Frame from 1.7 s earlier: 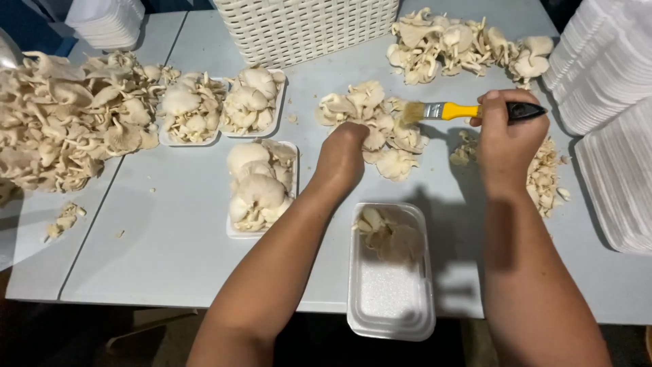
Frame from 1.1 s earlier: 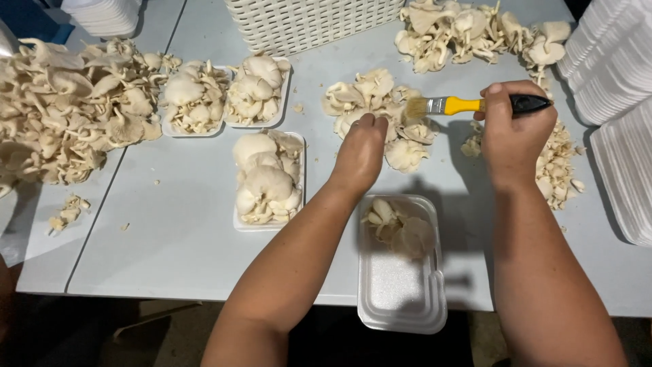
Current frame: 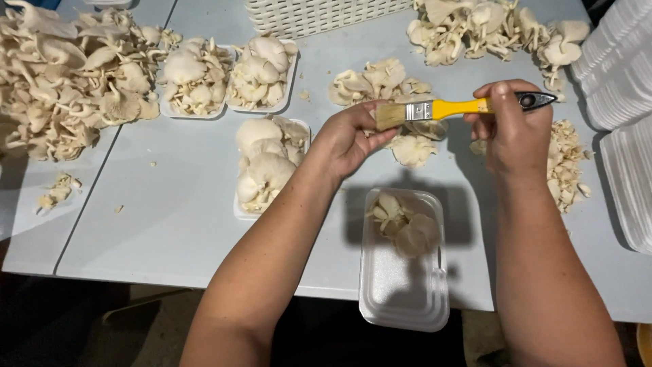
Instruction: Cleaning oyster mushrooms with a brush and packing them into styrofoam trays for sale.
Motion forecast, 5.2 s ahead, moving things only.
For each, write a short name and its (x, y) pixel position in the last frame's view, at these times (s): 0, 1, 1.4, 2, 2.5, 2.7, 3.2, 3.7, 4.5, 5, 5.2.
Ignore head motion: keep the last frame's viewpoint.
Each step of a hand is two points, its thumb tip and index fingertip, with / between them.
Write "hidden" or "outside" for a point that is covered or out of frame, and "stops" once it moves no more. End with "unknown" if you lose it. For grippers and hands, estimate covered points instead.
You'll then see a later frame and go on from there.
yellow-handled paintbrush: (458, 107) (484, 101) (487, 101) (486, 99) (509, 91) (555, 76) (548, 78) (503, 90) (469, 118) (493, 101) (494, 101)
small oyster mushroom piece: (375, 115) (386, 219) (392, 268) stops
cream oyster mushroom piece: hidden hidden hidden hidden hidden hidden hidden (402, 131) (377, 122) hidden hidden
left hand: (376, 127)/(388, 103) (415, 232)/(420, 247) (384, 202)/(391, 214) (329, 177)/(335, 188) (340, 172)/(349, 182) (436, 154)/(434, 165) (425, 122)/(431, 122) (396, 132)/(402, 122) (367, 115)/(376, 115) (402, 151)/(416, 146) (420, 215)/(432, 214)
right hand: (497, 85)/(484, 95) (522, 80)/(513, 91) (525, 78)/(518, 88) (522, 79)/(515, 89) (552, 74)/(545, 86) (613, 65)/(603, 73) (597, 65)/(576, 79) (543, 72)/(526, 80) (499, 96)/(489, 107) (530, 82)/(523, 92) (530, 81)/(521, 92)

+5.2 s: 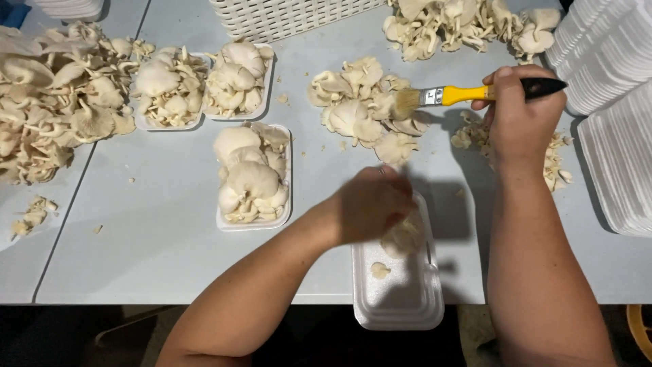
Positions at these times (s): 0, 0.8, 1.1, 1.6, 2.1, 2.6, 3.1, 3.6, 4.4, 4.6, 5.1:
yellow-handled paintbrush: (469, 94) (427, 104) (416, 115) (450, 94) (439, 102) (458, 89) (462, 89) (446, 98) (455, 97) (449, 97) (422, 114)
cream oyster mushroom piece: hidden hidden (363, 135) (359, 126) (355, 117) (354, 116) (355, 117) (355, 118) (389, 205) (399, 232) hidden
left hand: (404, 213)/(416, 211) (437, 232)/(447, 190) (369, 146)/(355, 119) (351, 134)/(355, 124) (351, 131)/(353, 109) (348, 112)/(350, 117) (373, 146)/(380, 140) (349, 132)/(357, 125) (398, 225)/(413, 244) (408, 250)/(413, 248) (372, 142)/(380, 137)
right hand: (502, 71)/(494, 83) (445, 95)/(436, 98) (433, 94)/(428, 105) (485, 71)/(470, 81) (466, 78)/(453, 91) (494, 68)/(483, 77) (500, 69)/(492, 80) (481, 76)/(466, 85) (484, 73)/(472, 82) (475, 75)/(466, 85) (435, 99)/(432, 107)

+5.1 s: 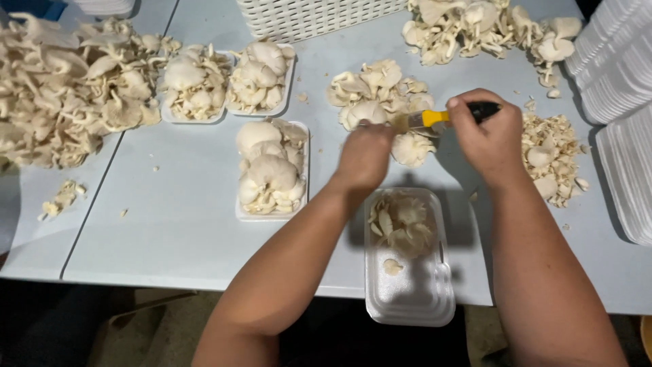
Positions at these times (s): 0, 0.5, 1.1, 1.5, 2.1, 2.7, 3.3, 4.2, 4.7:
yellow-handled paintbrush: (440, 117) (455, 112) (457, 109) (454, 110) (456, 108) (484, 96) (502, 89) (485, 98) (483, 97)
left hand: (388, 143)/(396, 138) (358, 150)/(378, 143) (373, 122)/(377, 113) (366, 122)/(370, 99) (370, 118)/(372, 120) (416, 233)/(396, 216) (410, 126)/(421, 130) (387, 258)/(406, 252) (399, 239)/(392, 244)
right hand: (454, 102)/(450, 110) (476, 93)/(469, 103) (491, 86)/(477, 98) (486, 89)/(475, 99) (489, 85)/(471, 96) (519, 77)/(509, 86) (537, 74)/(532, 82) (512, 84)/(505, 89) (508, 82)/(501, 90)

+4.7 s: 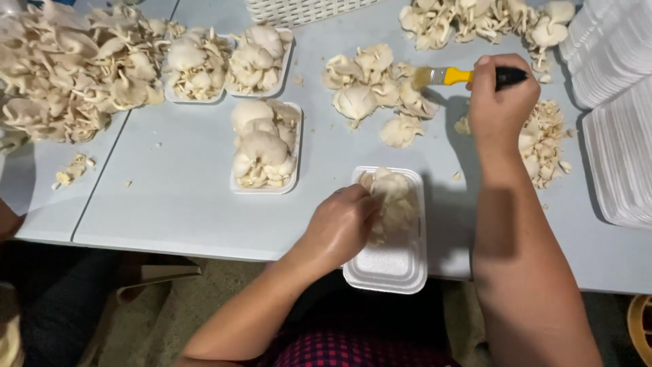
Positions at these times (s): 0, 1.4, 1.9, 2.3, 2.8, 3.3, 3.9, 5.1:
yellow-handled paintbrush: (463, 75) (440, 83) (457, 74) (472, 69) (459, 78) (463, 76) (464, 72) (470, 75)
cream oyster mushroom piece: hidden (353, 95) (358, 101) (372, 111) hidden hidden hidden hidden
small oyster mushroom piece: hidden (369, 155) (369, 155) (369, 155) (371, 156) (373, 157) (368, 100) hidden
left hand: (378, 211)/(372, 216) (360, 106)/(363, 81) (358, 111)/(358, 95) (363, 117)/(377, 108) (379, 184)/(381, 179) (346, 148)/(375, 151) (361, 111)/(361, 102) (421, 211)/(429, 199)
right hand: (486, 60)/(480, 68) (468, 63)/(461, 69) (493, 56)/(478, 63) (508, 47)/(492, 58) (490, 57)/(478, 66) (496, 56)/(484, 65) (501, 53)/(490, 60) (499, 57)/(486, 69)

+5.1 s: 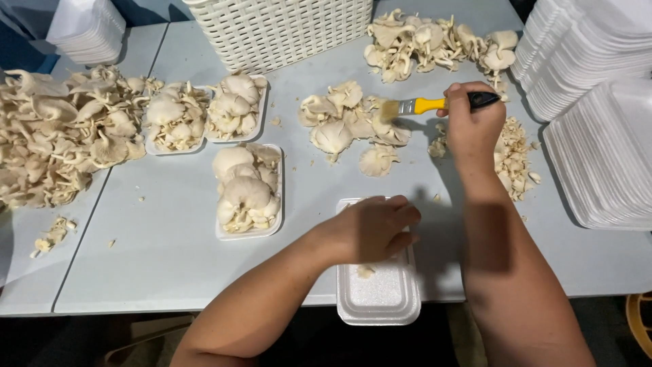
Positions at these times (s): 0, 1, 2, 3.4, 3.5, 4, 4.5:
yellow-handled paintbrush: (434, 104) (444, 100) (408, 116) (421, 110) (427, 107) (459, 95) (446, 97)
beige oyster mushroom: hidden (375, 107) (347, 131) hidden hidden hidden hidden
left hand: (408, 236)/(414, 222) (364, 112)/(371, 103) (336, 143)/(344, 131) (354, 207)/(359, 207) (352, 210)/(354, 210) (357, 141)/(361, 142) (380, 113)/(380, 111)
right hand: (458, 86)/(448, 97) (470, 84)/(461, 92) (433, 94)/(424, 104) (443, 91)/(436, 98) (451, 87)/(442, 97) (487, 80)/(475, 90) (463, 86)/(453, 97)

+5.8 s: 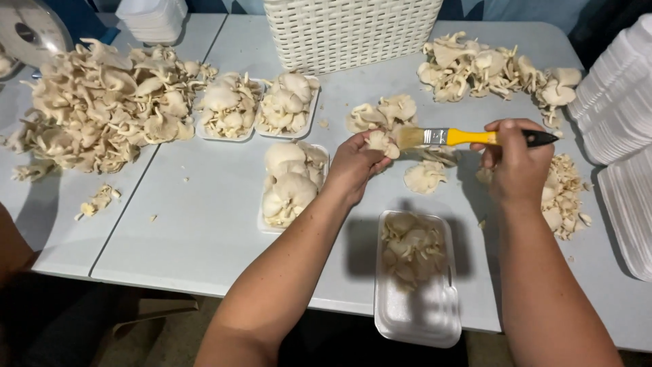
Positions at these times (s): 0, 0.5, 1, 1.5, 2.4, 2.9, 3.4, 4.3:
yellow-handled paintbrush: (472, 138) (464, 141) (460, 141) (487, 130) (502, 127) (493, 131) (508, 123) (504, 131)
fan-shaped oyster mushroom: (383, 144) (374, 142) (376, 143) (391, 151) (435, 210) hidden hidden hidden
left hand: (384, 152)/(383, 134) (384, 151)/(375, 144) (379, 148)/(377, 142) (393, 150)/(396, 147) (436, 202)/(441, 199) (439, 233)/(453, 226) (437, 188)/(439, 185) (402, 133)/(406, 126)
right hand: (505, 123)/(491, 132) (494, 124)/(479, 131) (488, 125)/(476, 134) (523, 117)/(507, 126) (539, 114)/(521, 120) (526, 117)/(513, 124) (543, 114)/(539, 123) (533, 118)/(520, 129)

